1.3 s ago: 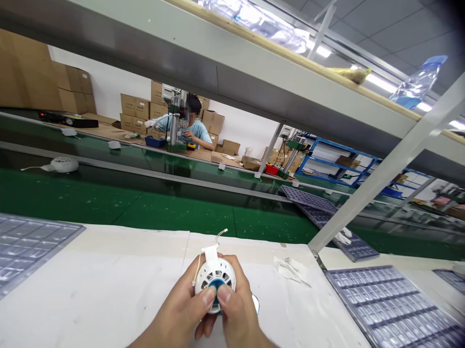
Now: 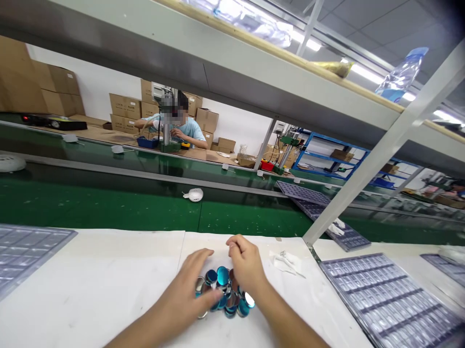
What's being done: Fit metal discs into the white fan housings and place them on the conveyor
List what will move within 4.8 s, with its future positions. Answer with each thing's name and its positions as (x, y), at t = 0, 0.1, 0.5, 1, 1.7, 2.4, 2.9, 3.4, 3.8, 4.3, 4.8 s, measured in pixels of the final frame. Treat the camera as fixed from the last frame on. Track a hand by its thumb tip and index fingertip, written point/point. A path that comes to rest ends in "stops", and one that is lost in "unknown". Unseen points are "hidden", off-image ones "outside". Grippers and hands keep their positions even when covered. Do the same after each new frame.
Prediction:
pile of blue and silver metal discs: (226, 293) (228, 296) (217, 299) (203, 284) (224, 290) (224, 293) (223, 288) (230, 288) (231, 290) (239, 278) (240, 275)
left hand: (216, 288)/(213, 255) (224, 326)/(221, 260) (230, 329)/(220, 253) (221, 279)/(221, 262) (224, 322)/(220, 258) (224, 320)/(222, 264) (215, 294)/(227, 278) (211, 293)/(218, 288) (212, 287)/(214, 291) (212, 284)/(206, 295) (207, 273)/(204, 285)
right hand: (234, 244)/(226, 247) (239, 251)/(231, 247) (203, 344)/(209, 263) (202, 299)/(197, 281) (223, 261)/(222, 262) (232, 251)/(224, 255) (213, 315)/(214, 269) (226, 304)/(225, 285) (227, 288)/(227, 284) (236, 273)/(233, 275) (238, 271)/(236, 274)

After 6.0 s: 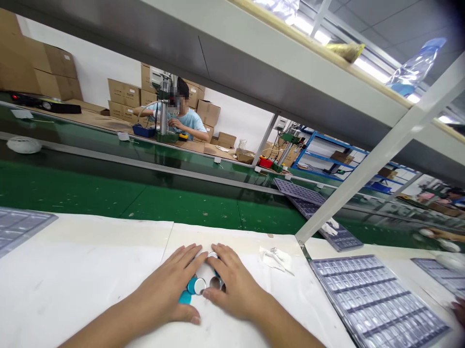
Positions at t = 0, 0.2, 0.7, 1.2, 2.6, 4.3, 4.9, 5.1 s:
pile of blue and silver metal discs: (202, 285) (199, 286) (196, 292) (198, 286) (199, 282) (202, 287) (174, 287) (174, 287)
white round fan housing: hidden hidden hidden hidden hidden (355, 253) (173, 246) (176, 247)
left hand: (195, 325)/(206, 255) (202, 311)/(214, 267) (199, 339)/(207, 251) (184, 333)/(199, 253) (194, 325)/(203, 250) (196, 266)/(202, 248) (164, 226)/(184, 239) (166, 229)/(186, 235)
right hand: (206, 298)/(205, 259) (200, 299)/(197, 271) (195, 334)/(195, 259) (210, 324)/(210, 255) (223, 311)/(219, 272) (339, 247)/(366, 242) (211, 273)/(210, 269) (211, 268)/(208, 278)

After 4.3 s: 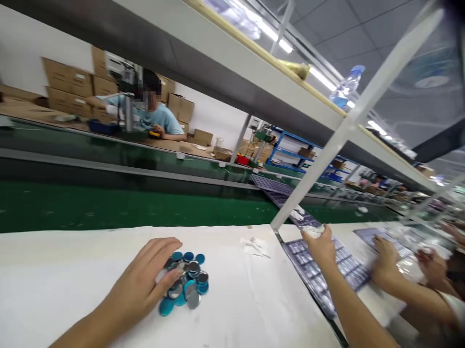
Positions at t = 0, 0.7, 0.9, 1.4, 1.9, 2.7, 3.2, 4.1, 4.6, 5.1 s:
pile of blue and silver metal discs: (185, 280) (165, 294) stops
white round fan housing: (312, 232) (133, 248) (141, 248) (144, 257) (144, 259) (136, 255) (137, 259) (141, 259) (104, 200) (83, 166)
blue metal disc: hidden (189, 269) (190, 274) (191, 268) (196, 269) (178, 273) (174, 275) (173, 275) hidden hidden
white round fan housing: hidden hidden hidden hidden hidden hidden hidden (299, 245) (320, 234) (269, 242)
left hand: (177, 266)/(183, 248) (140, 232)/(162, 243) (143, 236)/(165, 238) (161, 246)/(173, 244) (164, 249)/(175, 248) (170, 253)/(177, 259) (175, 271)/(179, 251) (172, 260)/(181, 268) unknown
right hand: (301, 229)/(319, 222) (193, 271)/(192, 268) (193, 267)/(190, 276) (187, 261)/(193, 271) (195, 256)/(198, 274) (183, 268)/(176, 272) (177, 268)/(185, 251) (179, 271)/(167, 256) (306, 229)/(317, 223) unknown

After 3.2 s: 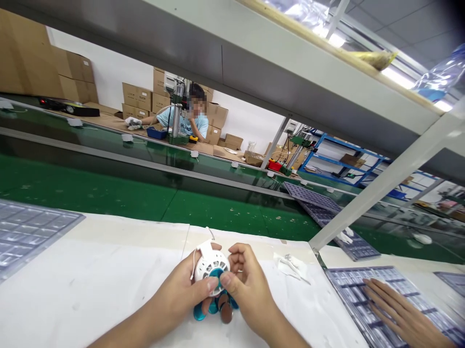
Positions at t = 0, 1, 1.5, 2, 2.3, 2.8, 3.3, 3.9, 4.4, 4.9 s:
white round fan housing: (212, 271) (218, 278) (125, 206) (51, 149) stops
white round fan housing: hidden (381, 287) (396, 271) (332, 271) (232, 272) (209, 257) (223, 267) (220, 269) (220, 266) (221, 265)
blue metal disc: hidden hidden hidden hidden hidden (237, 270) (219, 280) (225, 278) stops
left hand: (220, 277)/(219, 253) (217, 264)/(223, 274) unknown
right hand: (221, 274)/(225, 255) (225, 279)/(209, 257) (367, 258)/(385, 253) unknown

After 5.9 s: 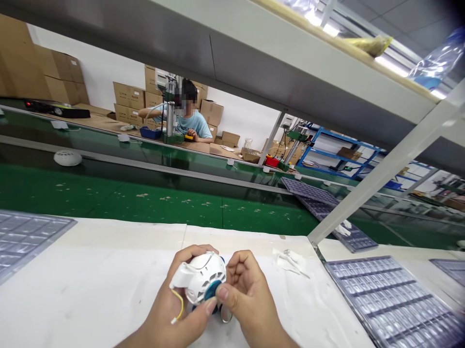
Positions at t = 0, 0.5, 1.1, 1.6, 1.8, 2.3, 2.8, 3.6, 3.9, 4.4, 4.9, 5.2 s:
pile of blue and silver metal discs: (222, 312) (222, 312) (219, 296) (217, 288) (220, 289) (221, 288) (219, 291) stops
white round fan housing: (206, 277) (211, 290) (208, 292) (246, 235) (240, 224) (240, 224) (240, 224) (240, 224) (240, 224) (240, 224) (240, 224) (184, 217)
blue metal disc: (213, 290) (217, 313) (218, 311) hidden hidden hidden hidden hidden hidden hidden hidden hidden
left hand: (216, 291)/(206, 254) (213, 313)/(221, 274) (219, 296)/(222, 270) (214, 278)/(209, 246) (217, 320)/(218, 255) (219, 320)/(221, 260) (219, 318)/(220, 255) (222, 328)/(224, 259) unknown
right hand: (220, 287)/(229, 269) (224, 324)/(213, 265) (197, 334)/(211, 261) (252, 236)/(261, 230) (249, 243)/(251, 239) (240, 253)/(235, 240) (224, 267)/(217, 252) (224, 264)/(220, 252) (223, 266)/(219, 253) (222, 266)/(217, 255) (229, 262)/(221, 255) (200, 234)/(188, 231)

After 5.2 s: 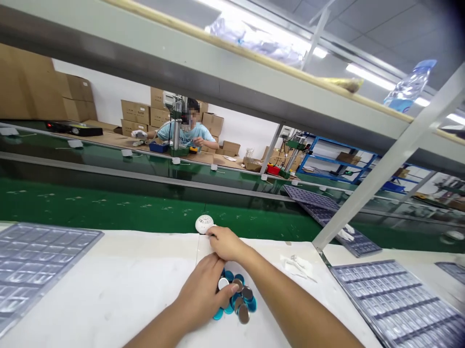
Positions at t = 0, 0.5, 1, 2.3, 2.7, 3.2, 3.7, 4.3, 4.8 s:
white round fan housing: (205, 224) (191, 223) stops
white round fan housing: hidden hidden hidden (399, 258) (233, 263) (216, 260) (220, 265) stops
left hand: (236, 282)/(235, 262) (239, 304)/(232, 263) (243, 316)/(241, 271) unknown
right hand: (215, 240)/(204, 238) (271, 284)/(261, 286) (279, 328)/(269, 292) (386, 251)/(409, 252) (229, 285)/(248, 234) (246, 283)/(241, 285) (245, 276)/(238, 278) (247, 272)/(248, 275) (248, 273)/(250, 278)

